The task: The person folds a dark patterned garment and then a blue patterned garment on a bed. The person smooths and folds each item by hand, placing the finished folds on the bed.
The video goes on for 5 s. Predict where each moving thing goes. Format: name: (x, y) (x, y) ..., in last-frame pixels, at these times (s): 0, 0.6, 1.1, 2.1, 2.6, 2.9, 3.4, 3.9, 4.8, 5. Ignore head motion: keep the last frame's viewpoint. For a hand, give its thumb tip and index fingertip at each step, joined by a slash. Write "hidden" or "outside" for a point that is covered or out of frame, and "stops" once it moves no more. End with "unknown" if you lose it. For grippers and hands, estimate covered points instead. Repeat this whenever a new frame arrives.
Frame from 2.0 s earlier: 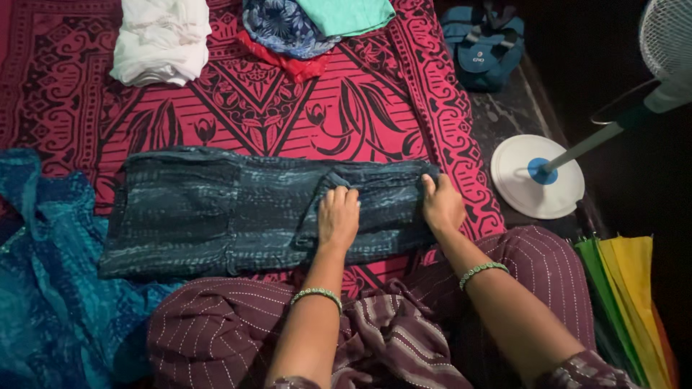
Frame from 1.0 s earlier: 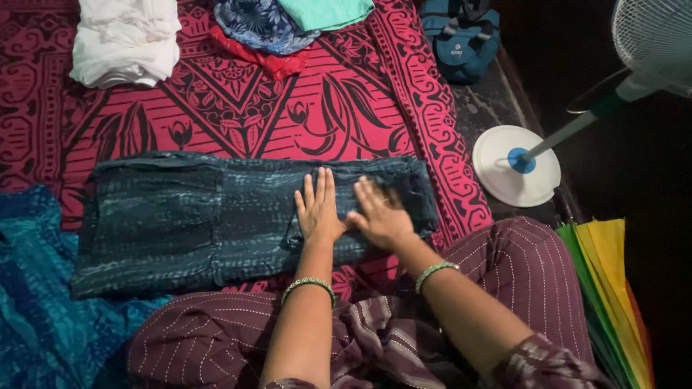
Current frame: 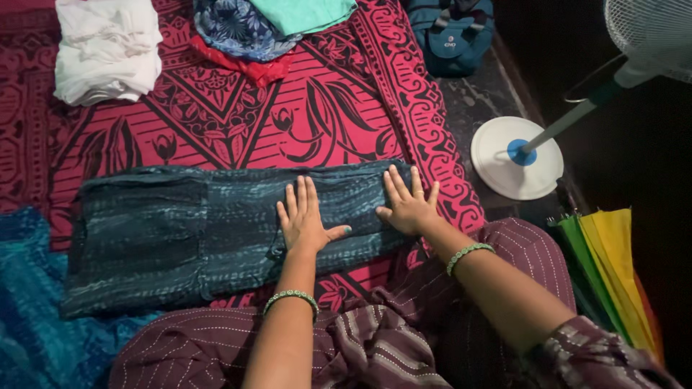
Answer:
left hand: (349, 232)/(305, 178) (383, 206)/(372, 185) (365, 200)/(337, 174) (369, 206)/(361, 176) (350, 193)/(311, 175) (327, 190)/(291, 177) (392, 203)/(390, 178) (341, 194)/(313, 174) (356, 202)/(337, 170) (387, 203)/(367, 178)

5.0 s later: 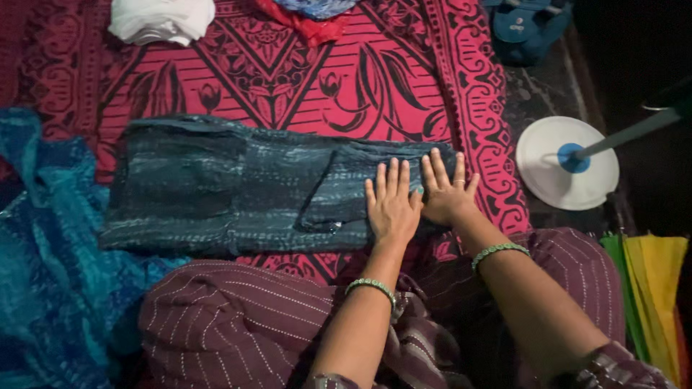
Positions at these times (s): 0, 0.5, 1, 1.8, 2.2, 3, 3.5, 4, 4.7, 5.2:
left hand: (419, 190)/(404, 161) (356, 173)/(335, 152) (349, 183)/(335, 188) (304, 165)/(302, 166) (344, 212)/(335, 163) (330, 190)/(320, 155) (345, 216)/(321, 150) unknown
right hand: (413, 197)/(426, 152) (401, 207)/(424, 161) (416, 189)/(432, 154) (393, 196)/(404, 157) (394, 200)/(402, 159) (313, 199)/(328, 171) (352, 194)/(376, 165) (362, 196)/(399, 161) (377, 220)/(406, 160) (381, 203)/(406, 162)

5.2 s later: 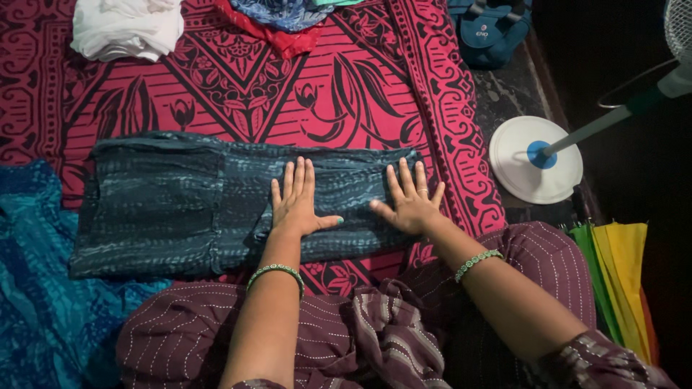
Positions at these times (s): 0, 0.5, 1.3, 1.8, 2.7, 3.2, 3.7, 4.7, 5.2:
left hand: (339, 224)/(305, 160) (338, 221)/(305, 159) (369, 215)/(333, 168) (438, 242)/(427, 246) outside outside (386, 222)/(383, 213) (342, 203)/(321, 168) (340, 212)/(324, 163)
right hand: (370, 208)/(392, 166) (371, 216)/(391, 167) (372, 219)/(392, 167) (375, 205)/(391, 154) (385, 210)/(399, 153) (386, 214)/(399, 156) (378, 205)/(396, 154) (348, 198)/(340, 175) (348, 217)/(351, 169)

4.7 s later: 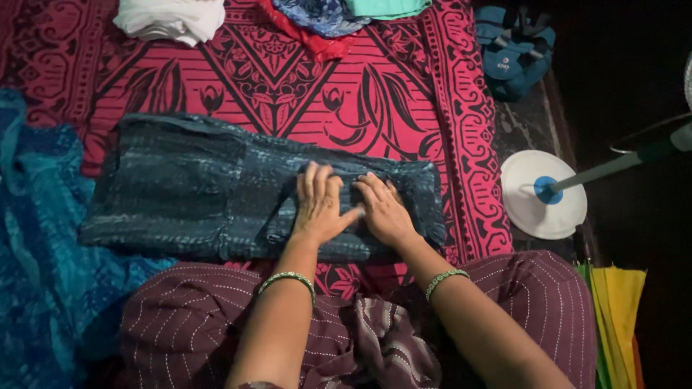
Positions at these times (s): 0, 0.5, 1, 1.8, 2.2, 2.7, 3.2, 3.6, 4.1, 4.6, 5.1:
left hand: (355, 212)/(340, 175) (351, 221)/(343, 170) (347, 229)/(340, 164) (349, 230)/(342, 164) (392, 213)/(395, 174) (364, 192)/(341, 164) (341, 182)/(308, 163) (337, 182)/(305, 163) (340, 180)/(305, 160) (387, 201)/(369, 177) (371, 196)/(346, 171)
right hand: (361, 208)/(357, 184) (359, 227)/(369, 180) (381, 225)/(390, 171) (382, 224)/(390, 171) (385, 224)/(391, 175) (385, 225)/(393, 173) stops

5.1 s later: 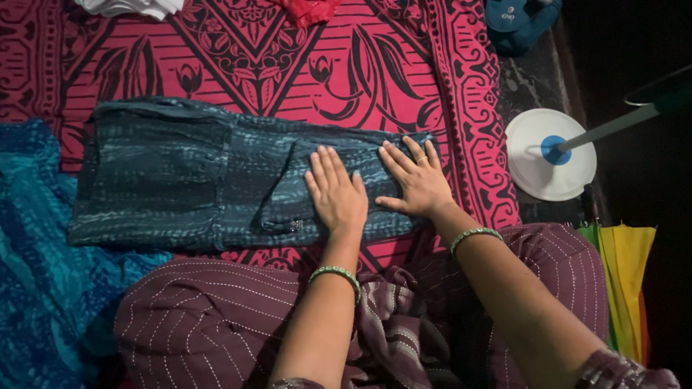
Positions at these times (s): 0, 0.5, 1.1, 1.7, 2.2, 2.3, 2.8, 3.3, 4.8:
dark teal patterned garment: (255, 180) (255, 180) (255, 180) (255, 180) (255, 180) (255, 180) (255, 180) (255, 180) (319, 190)
left hand: (357, 173)/(328, 148) (404, 190)/(380, 157) (309, 217)/(296, 148) (287, 204)/(299, 157) (302, 215)/(299, 145) (310, 216)/(297, 143) (315, 220)/(298, 145) (316, 220)/(299, 145) (402, 179)/(387, 148)
right hand: (377, 202)/(383, 149) (390, 192)/(380, 150) (378, 191)/(381, 154) (275, 166)/(283, 135) (309, 148)/(337, 125) (317, 146)/(348, 125) (356, 149)/(389, 128) (371, 148)/(398, 125) (475, 154)/(500, 141)

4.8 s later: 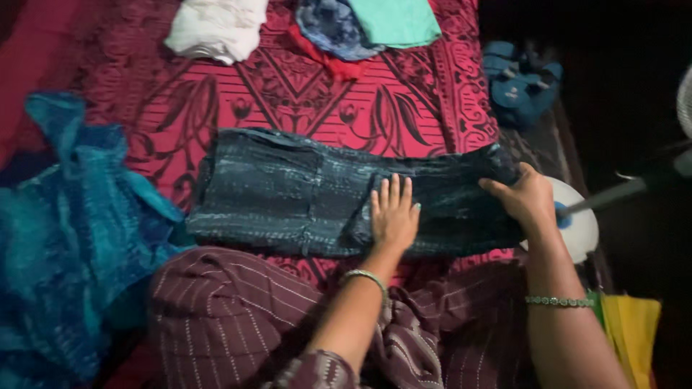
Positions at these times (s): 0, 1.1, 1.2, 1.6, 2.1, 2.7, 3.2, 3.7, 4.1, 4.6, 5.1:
dark teal patterned garment: (351, 200) (313, 199) (314, 196) (317, 198) (305, 193) stops
left hand: (419, 206)/(407, 178) (426, 287)/(416, 266) (407, 291)/(401, 283) (369, 175)/(385, 187) (363, 184)/(355, 183) (371, 178)/(370, 165) (365, 195)/(348, 165) (342, 186)/(319, 185) (339, 182)/(325, 178) (356, 188)/(351, 166) (360, 192)/(351, 165)
right hand: (484, 186)/(506, 177) (357, 185)/(370, 168) (384, 174)/(383, 168) (422, 175)/(403, 174) (416, 162)/(380, 162) (423, 170)/(420, 163) (376, 191)/(389, 165) (387, 189)/(401, 165) (380, 191)/(400, 165) (360, 196)/(356, 165) (390, 183)/(402, 160)

